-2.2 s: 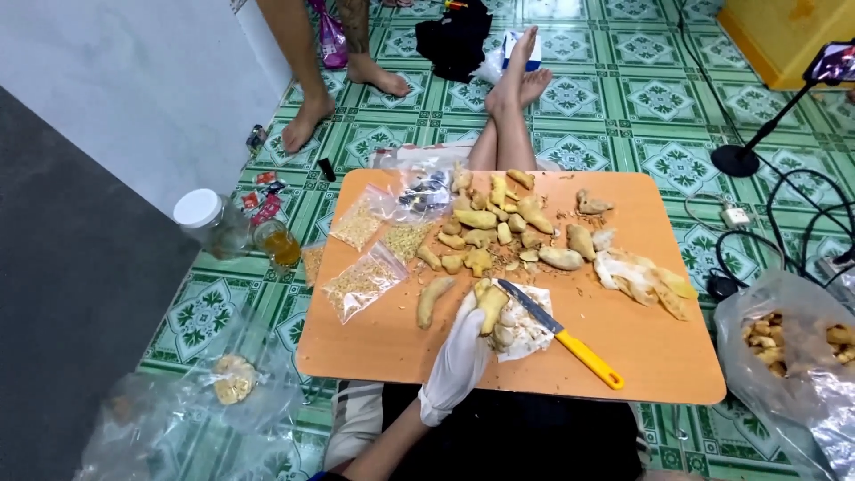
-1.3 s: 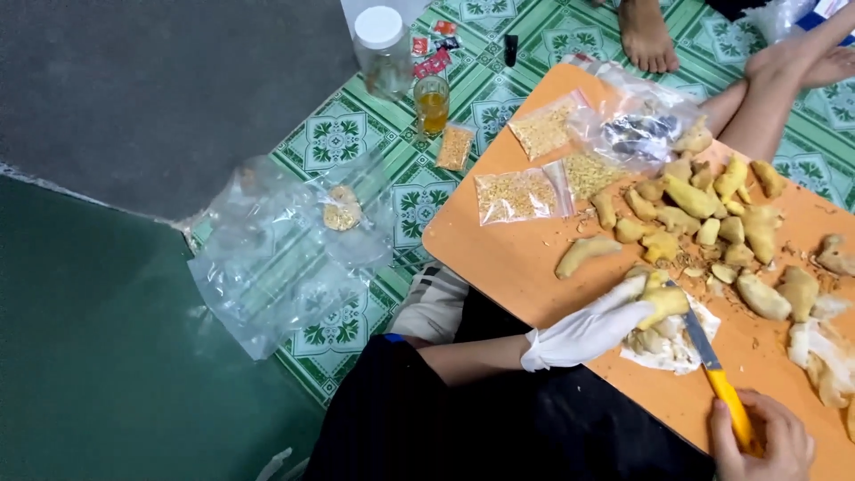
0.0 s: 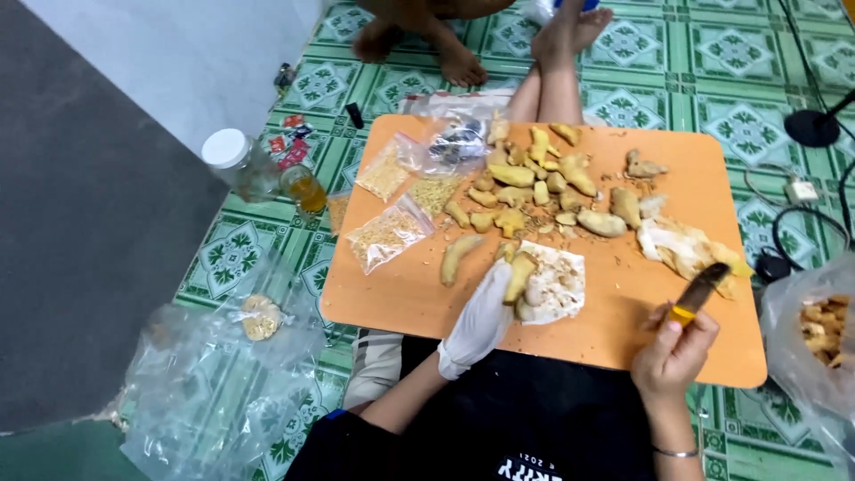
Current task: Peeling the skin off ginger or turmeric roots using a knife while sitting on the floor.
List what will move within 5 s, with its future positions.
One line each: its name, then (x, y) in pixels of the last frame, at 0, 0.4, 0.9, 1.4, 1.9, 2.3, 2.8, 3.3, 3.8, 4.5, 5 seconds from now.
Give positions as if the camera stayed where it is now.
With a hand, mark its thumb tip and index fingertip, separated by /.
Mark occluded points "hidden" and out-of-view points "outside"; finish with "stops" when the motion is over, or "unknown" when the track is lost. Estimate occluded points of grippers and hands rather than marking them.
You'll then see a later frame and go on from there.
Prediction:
yellow-handled knife: (689, 305) (571, 306) (581, 308) (582, 307) (575, 298) (572, 300) (618, 284) (577, 303) stops
knobby ginger root: (520, 274) (527, 275) (525, 281) (527, 280) (522, 276) (521, 277) (540, 288) (526, 278) (537, 283) (539, 288) (546, 284)
left hand: (505, 267)/(535, 273) (511, 260)/(540, 277) (511, 263)/(539, 280) (506, 256)/(528, 292) (502, 260)/(523, 286) (503, 262)/(527, 282) (526, 261)/(529, 300) (508, 261)/(526, 288) (523, 253)/(521, 306) (532, 258)/(530, 307) (543, 262)/(546, 306)
right hand: (673, 320)/(677, 309) (587, 323)/(587, 310) (593, 323)/(594, 311) (595, 324)/(592, 305) (597, 314)/(593, 299) (593, 317)/(593, 303) (620, 309)/(638, 289) (589, 318)/(597, 303) stops

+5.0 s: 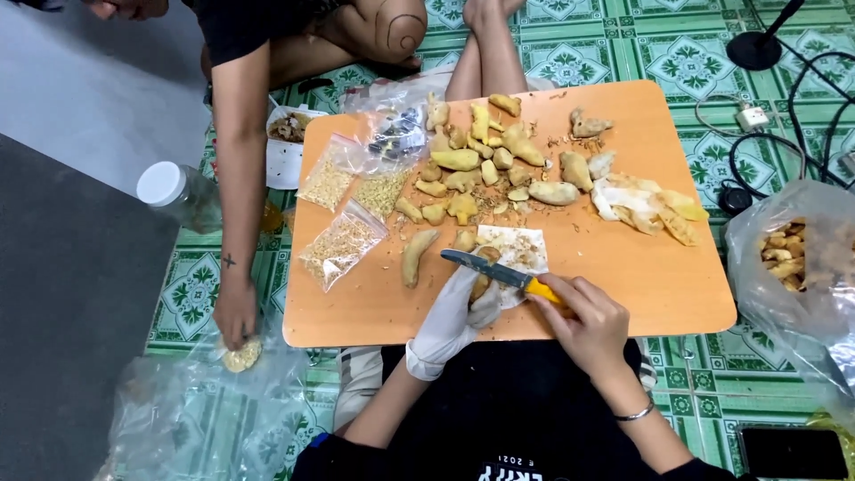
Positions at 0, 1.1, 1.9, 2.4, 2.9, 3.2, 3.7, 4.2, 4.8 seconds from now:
yellow-handled knife: (518, 279) (521, 286) (554, 267) (590, 255) (589, 241) (581, 248) (539, 263) stops
left hand: (475, 248)/(485, 291) (445, 254)/(458, 300) (475, 252)/(479, 297) (459, 250)/(480, 291) (472, 259)/(495, 273) (480, 279)/(499, 264) (482, 283)/(501, 263) (474, 273)/(480, 289) (457, 251)/(471, 291)
right hand: (536, 293)/(541, 277) (534, 296)/(547, 286) (552, 284)/(564, 273) (598, 275)/(588, 262) (595, 264)/(588, 251) (586, 271)/(577, 262) (557, 293)/(549, 276) stops

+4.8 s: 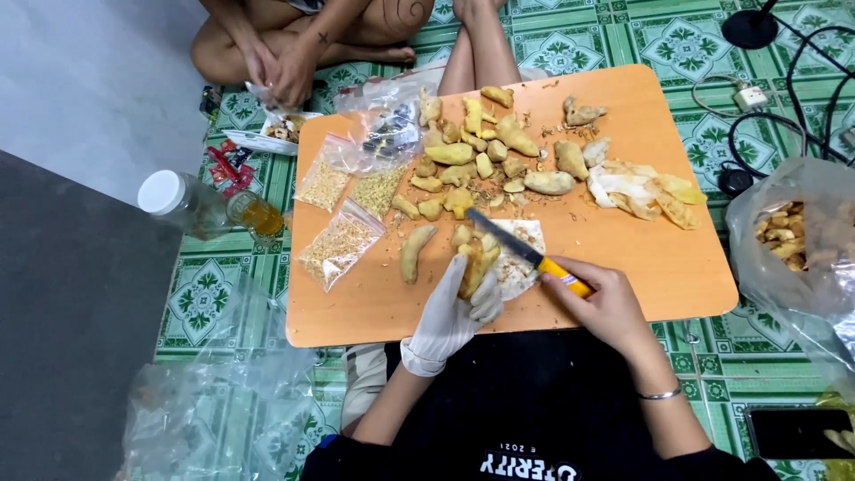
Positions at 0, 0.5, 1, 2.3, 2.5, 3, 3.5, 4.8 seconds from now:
yellow-handled knife: (536, 259) (528, 270) (527, 285) (525, 288) (520, 297) (524, 296) (519, 291) (530, 277)
left hand: (454, 247)/(470, 287) (458, 248)/(477, 287) (455, 252)/(469, 278) (455, 247)/(462, 299) (460, 251)/(483, 266) (449, 244)/(464, 295) (454, 245)/(472, 277) (452, 245)/(451, 292)
right hand: (552, 283)/(550, 263) (550, 286)/(542, 270) (545, 302)/(540, 292) (543, 304)/(543, 294) (539, 307)/(541, 296) (540, 303)/(543, 291) (535, 302)/(538, 290) (543, 293)/(550, 281)

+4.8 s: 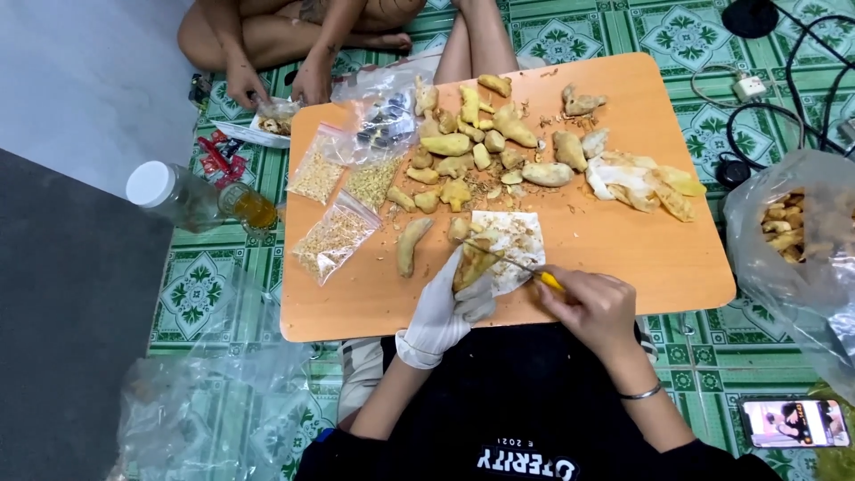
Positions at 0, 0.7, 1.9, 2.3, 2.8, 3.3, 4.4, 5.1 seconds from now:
yellow-handled knife: (529, 270) (534, 269) (563, 286) (578, 266) (599, 227) (572, 248) (546, 268) (553, 267)
knobby ginger root: (473, 263) (470, 260) (474, 255) (477, 254) (507, 247) (483, 257) (490, 258) (492, 263)
left hand: (450, 238)/(449, 286) (447, 239)/(445, 283) (467, 248)/(478, 236) (457, 237)/(483, 255) (509, 263)/(521, 241) (500, 287)/(478, 239) (503, 278)/(500, 236) (515, 287)/(500, 241)
right hand: (542, 287)/(549, 275) (545, 287)/(548, 275) (575, 309)/(584, 300) (591, 296)/(588, 269) (615, 252)/(612, 230) (583, 258)/(583, 249) (556, 269)/(563, 263) (561, 267)/(568, 266)

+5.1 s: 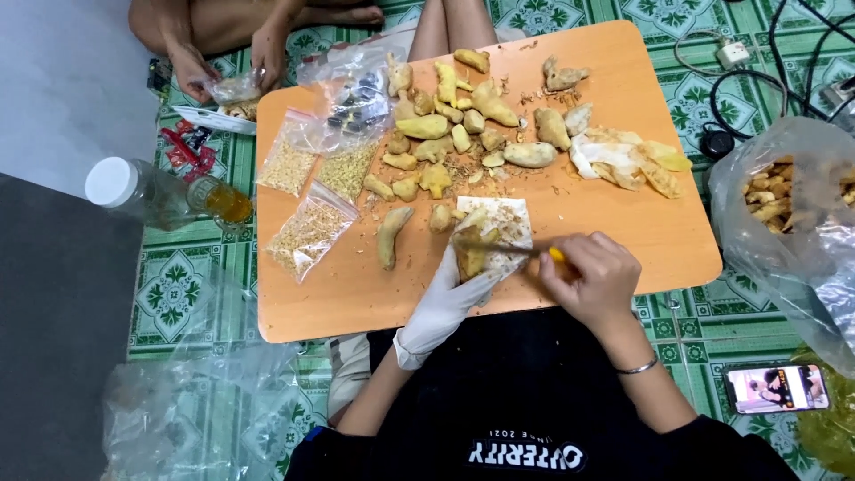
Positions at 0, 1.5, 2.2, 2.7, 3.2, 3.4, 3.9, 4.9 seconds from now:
yellow-handled knife: (534, 251) (528, 259) (536, 258) (534, 251) (563, 228) (568, 230) (550, 278) (524, 253)
knobby ginger root: (472, 250) (471, 248) (477, 250) (481, 250) (482, 245) (484, 247) (461, 233) (467, 244)
left hand: (496, 274)/(480, 227) (501, 281)/(476, 231) (492, 274)/(483, 227) (498, 273)/(498, 236) (496, 268)/(498, 241) (496, 267)/(493, 235) (470, 260)/(465, 219) (479, 261)/(475, 223)
right hand: (542, 251)/(549, 250) (532, 264)/(546, 260) (537, 257)/(546, 256) (538, 253)/(552, 252) (571, 242)/(565, 230) (582, 246)/(579, 232) (570, 303)/(573, 293) (533, 263)/(533, 250)

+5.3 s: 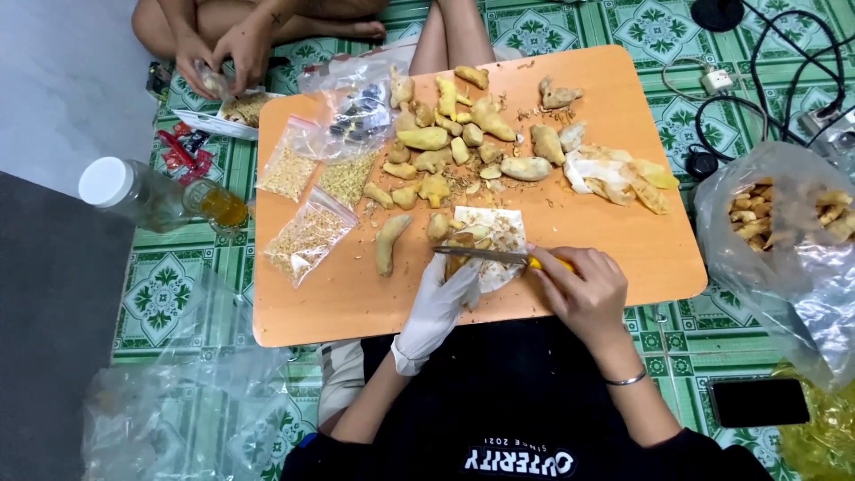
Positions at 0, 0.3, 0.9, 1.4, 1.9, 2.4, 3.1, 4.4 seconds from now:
yellow-handled knife: (517, 258) (520, 255) (561, 235) (528, 268) stops
left hand: (472, 266)/(475, 237) (473, 264)/(478, 242) (492, 280)/(480, 236) (489, 280)/(481, 242) (488, 271)/(486, 264) (485, 270)/(473, 239) stops
right hand: (537, 264)/(535, 249) (538, 262)/(537, 247) (557, 248)/(564, 243) (526, 274)/(550, 270) (531, 272)/(552, 268) stops

